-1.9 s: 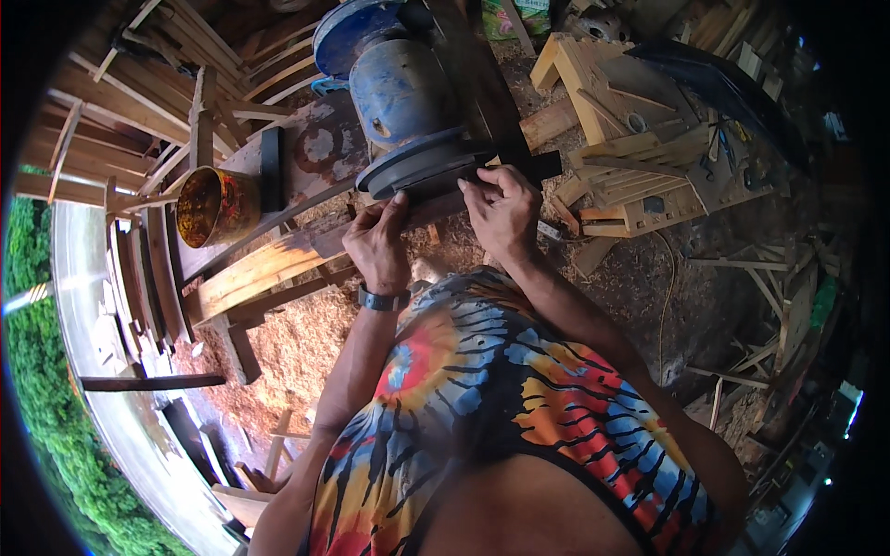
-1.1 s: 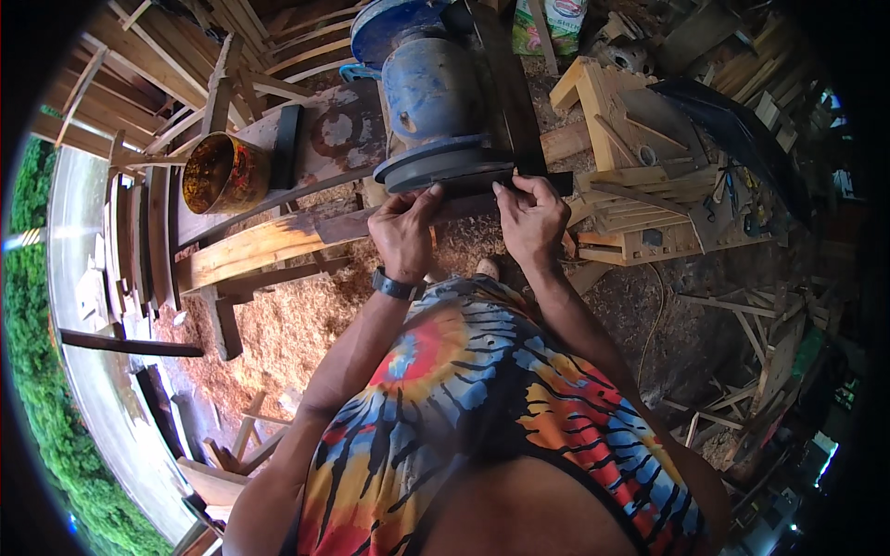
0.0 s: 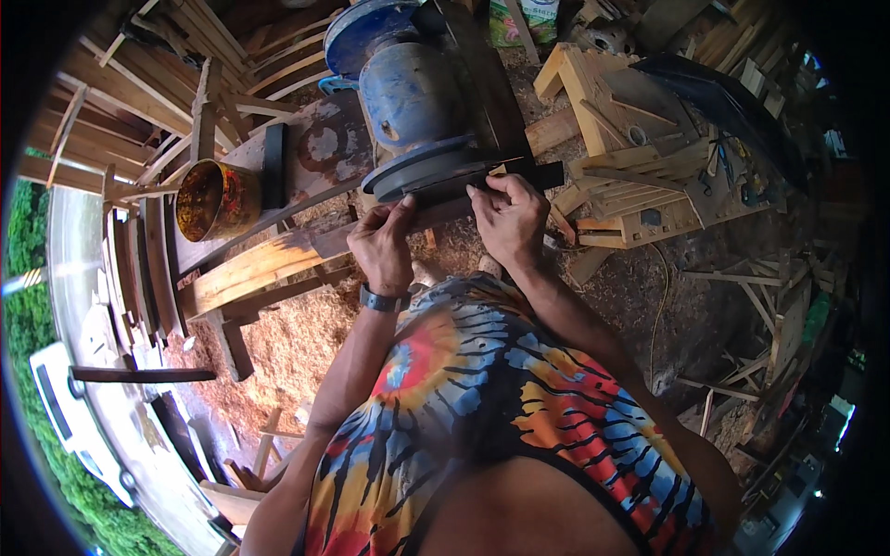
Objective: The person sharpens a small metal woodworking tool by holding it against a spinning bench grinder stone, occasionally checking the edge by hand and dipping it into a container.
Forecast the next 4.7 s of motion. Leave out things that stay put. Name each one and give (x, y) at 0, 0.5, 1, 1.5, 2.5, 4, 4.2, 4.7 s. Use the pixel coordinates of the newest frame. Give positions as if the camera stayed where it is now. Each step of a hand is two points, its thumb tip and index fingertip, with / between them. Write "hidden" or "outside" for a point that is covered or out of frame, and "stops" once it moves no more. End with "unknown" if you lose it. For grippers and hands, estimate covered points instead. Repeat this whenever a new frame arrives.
dark metal planer blade holder with blades: (446, 190) (436, 192) (423, 196) (410, 199) (444, 192) (441, 190) (436, 191) (424, 196)
left hand: (405, 199)/(407, 205) (394, 204)/(394, 210) (378, 206)/(381, 217) (365, 208)/(371, 214) (403, 199)/(404, 207) (401, 200)/(402, 206) (395, 200)/(397, 208) (379, 206)/(383, 217)
right hand: (473, 187)/(488, 184) (460, 191)/(477, 186) (448, 198)/(464, 191) (435, 198)/(452, 192) (469, 187)/(486, 182) (468, 188)/(485, 184) (465, 188)/(481, 184) (448, 195)/(465, 190)

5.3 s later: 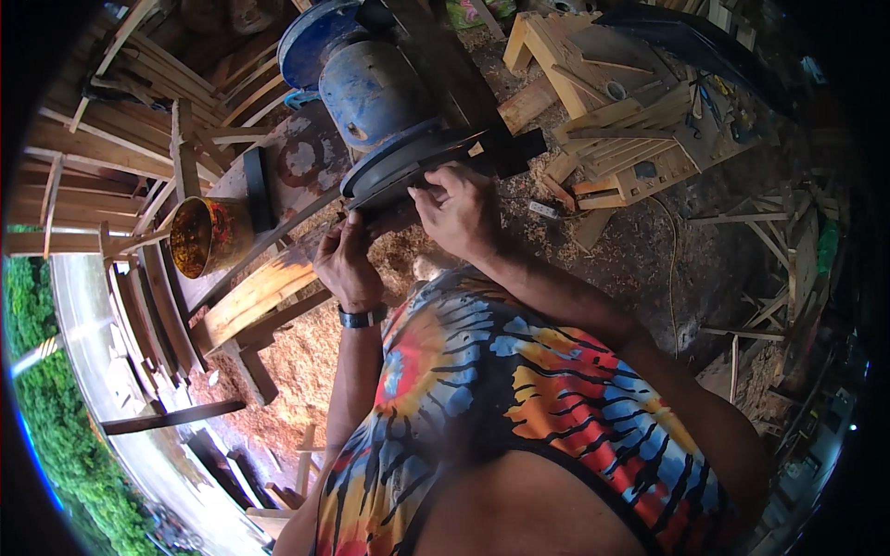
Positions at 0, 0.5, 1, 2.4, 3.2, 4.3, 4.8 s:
dark metal planer blade holder with blades: (389, 196) (380, 201) (396, 191) (441, 171) (418, 182) (392, 194) (380, 201)
left hand: (349, 216)/(355, 222) (338, 220)/(345, 226) (352, 211)/(359, 218) (401, 185)/(405, 193) (379, 202)/(381, 205) (348, 214)/(357, 219) (336, 220)/(345, 223)
right hand: (414, 192)/(428, 181) (404, 197)/(420, 188) (422, 188)/(437, 177) (468, 163)/(482, 157) (444, 178)/(461, 169) (418, 190)/(432, 180) (406, 196)/(421, 185)

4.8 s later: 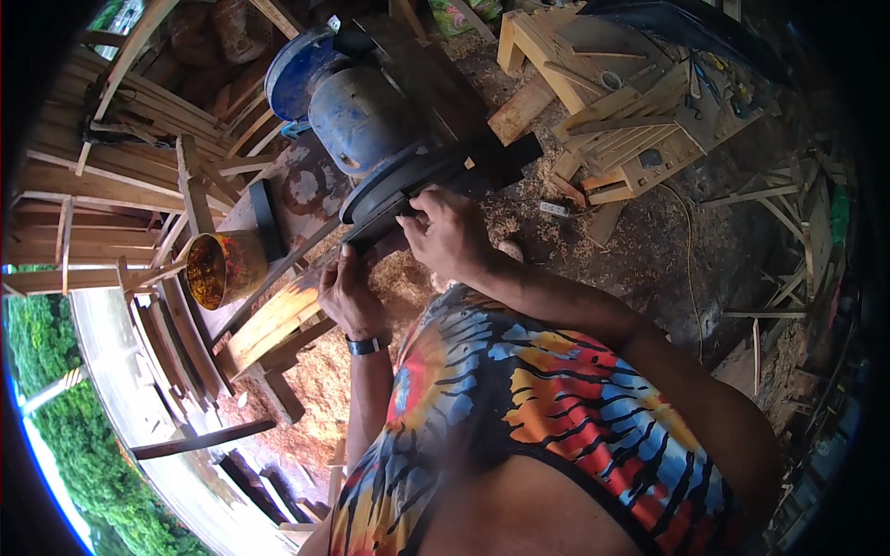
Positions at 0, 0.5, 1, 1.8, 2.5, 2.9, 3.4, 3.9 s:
dark metal planer blade holder with blades: (380, 225) (409, 205) (425, 192) (420, 197) (401, 210) (391, 218) (379, 225) (373, 231)
left hand: (340, 247)/(350, 248) (370, 227)/(376, 234) (389, 214)/(394, 219) (383, 220)/(389, 224) (364, 234)/(374, 243) (352, 239)/(363, 246) (343, 247)/(351, 250) (337, 253)/(346, 256)
right hand: (404, 218)/(417, 206) (433, 198)/(446, 186) (451, 185)/(465, 174) (445, 190)/(460, 180) (426, 203)/(440, 193) (415, 211)/(428, 200) (404, 218)/(416, 207) (397, 227)/(410, 213)

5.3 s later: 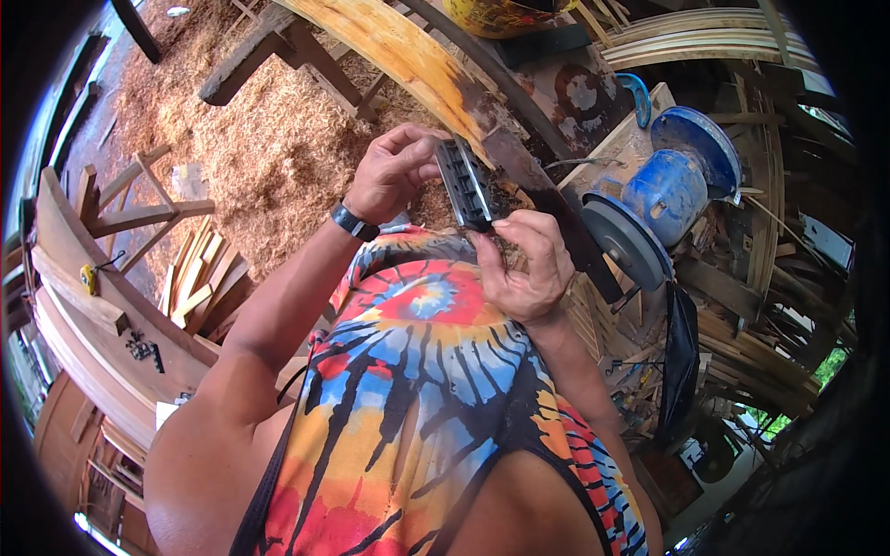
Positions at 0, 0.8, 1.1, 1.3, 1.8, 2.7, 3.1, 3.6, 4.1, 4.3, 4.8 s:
dark metal planer blade holder with blades: (464, 183) (441, 167) (424, 169) (420, 184) (432, 196) (438, 194) (437, 198) (421, 214) (424, 212) (426, 210) (430, 208)
left hand: (419, 140)/(438, 135) (410, 177)/(419, 123) (418, 222)/(422, 123) (400, 237)/(434, 134) (398, 248)/(454, 147) (402, 246)/(455, 145) (393, 235)/(456, 158) (365, 229)/(464, 181) (366, 225)/(466, 183) (365, 224)/(469, 181) (371, 220)/(476, 180)
right hand: (480, 236)/(503, 223) (455, 214)/(461, 182) (437, 226)/(440, 193) (422, 244)/(437, 184) (423, 249)/(441, 168) (426, 248)/(433, 190) (421, 253)/(437, 188) (439, 242)/(457, 172) (444, 241)/(460, 183) (444, 235)/(461, 181) (453, 234)/(474, 174)

